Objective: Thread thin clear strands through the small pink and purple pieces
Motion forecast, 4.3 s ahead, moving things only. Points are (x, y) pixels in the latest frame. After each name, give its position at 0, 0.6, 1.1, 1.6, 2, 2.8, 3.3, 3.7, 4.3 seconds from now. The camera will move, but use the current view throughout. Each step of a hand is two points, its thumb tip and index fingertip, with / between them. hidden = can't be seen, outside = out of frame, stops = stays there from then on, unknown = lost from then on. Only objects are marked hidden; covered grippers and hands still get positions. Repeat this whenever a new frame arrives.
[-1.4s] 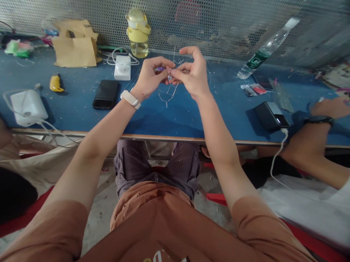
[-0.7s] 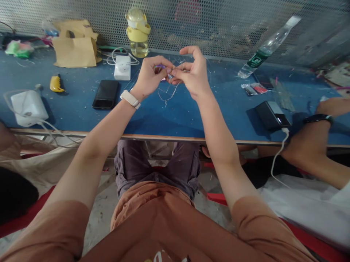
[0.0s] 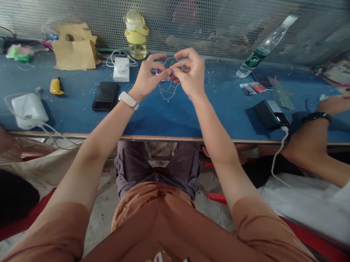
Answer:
left hand: (175, 70)/(169, 76) (176, 75)/(173, 84) (172, 72)/(173, 82) (174, 73)/(172, 81) (173, 76)/(171, 80) (167, 75)/(168, 80) (171, 78)/(169, 83) (166, 77)/(168, 82) (164, 75)/(167, 82)
right hand: (165, 61)/(174, 59) (165, 64)/(173, 59) (167, 61)/(175, 59) (167, 60)/(172, 58) (171, 61)/(172, 60) (167, 70)/(173, 69) (170, 83)/(175, 78) (168, 84)/(174, 77) (163, 77)/(173, 64)

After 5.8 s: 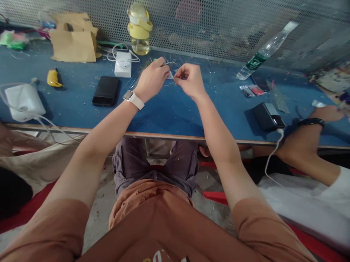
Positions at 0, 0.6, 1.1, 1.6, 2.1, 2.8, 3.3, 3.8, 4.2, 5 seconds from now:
left hand: (169, 72)/(171, 80) (171, 73)/(171, 81) (168, 76)/(170, 81) (174, 81)/(174, 82) (170, 77)/(173, 78) stops
right hand: (165, 78)/(177, 77) (164, 83)/(177, 77) (173, 67)/(173, 72) (173, 67)/(174, 74) (171, 63)/(175, 71) (170, 64)/(171, 71) (169, 63)/(172, 72) (170, 62)/(172, 71) (166, 66)/(171, 74) (169, 69)/(173, 73)

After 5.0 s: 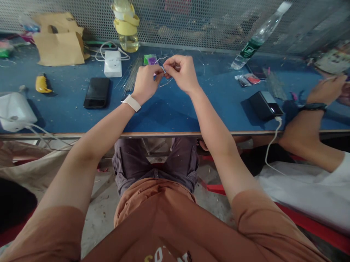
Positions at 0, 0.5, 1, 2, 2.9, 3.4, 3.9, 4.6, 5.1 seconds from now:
looped thin clear strands: (165, 71) (164, 70) (164, 68) (163, 69) (161, 62) (161, 62) (165, 61) (165, 67) (167, 69)
left hand: (162, 76)/(165, 79) (159, 77)/(160, 76) (158, 72)/(163, 76) (159, 73)/(161, 73) (157, 61)/(158, 68) (159, 56)/(155, 63) (160, 62)/(156, 61) (163, 67)/(165, 70) (164, 77)/(170, 68)
right hand: (158, 65)/(164, 69) (157, 72)/(164, 68) (157, 71)/(163, 66) (158, 71)/(163, 67) (154, 65)/(157, 68) (156, 65)/(157, 68) (159, 61)/(161, 65) (171, 53)/(163, 59) (173, 49)/(168, 61)

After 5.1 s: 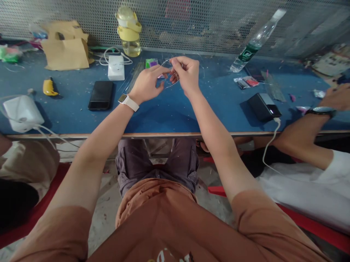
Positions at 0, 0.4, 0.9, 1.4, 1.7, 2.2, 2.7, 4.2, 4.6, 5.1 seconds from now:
left hand: (166, 81)/(171, 72) (169, 88)/(172, 80) (166, 83)/(171, 80) (166, 86)/(170, 86) (168, 84)/(172, 86) (172, 82)/(170, 86) (166, 72)/(164, 77) (163, 74)/(163, 76) (159, 72)/(164, 77) (162, 71)/(161, 73)

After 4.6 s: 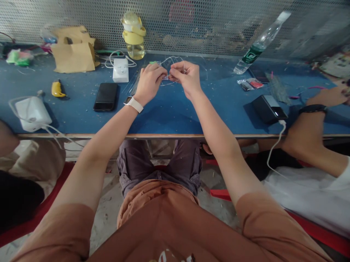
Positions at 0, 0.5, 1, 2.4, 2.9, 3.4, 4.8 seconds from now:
left hand: (163, 74)/(167, 78) (165, 73)/(164, 75) (171, 74)/(169, 81) (168, 70)/(165, 77) (166, 71)/(164, 73) (168, 74)/(166, 77) (165, 72)/(164, 76)
right hand: (164, 64)/(172, 68) (165, 65)/(173, 68) (169, 60)/(176, 69) (165, 64)/(169, 67) (169, 64)/(172, 67) (167, 66)/(174, 68) (166, 64)/(172, 67)

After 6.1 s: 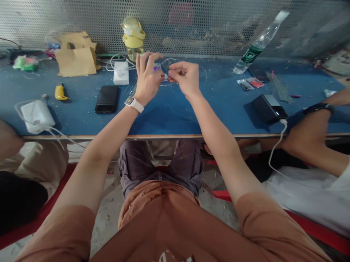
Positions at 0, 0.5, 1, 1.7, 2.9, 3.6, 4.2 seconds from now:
left hand: (168, 77)/(166, 80) (171, 80)/(163, 83) (171, 77)/(162, 83) (169, 73)/(164, 80) (161, 64)/(158, 75) (162, 64)/(159, 76) (164, 67)/(159, 73)
right hand: (166, 66)/(169, 69) (163, 74)/(164, 73) (167, 72)/(167, 73) (169, 69)/(167, 68) (172, 66)/(168, 67) (170, 69)/(166, 68) (173, 66)/(175, 68)

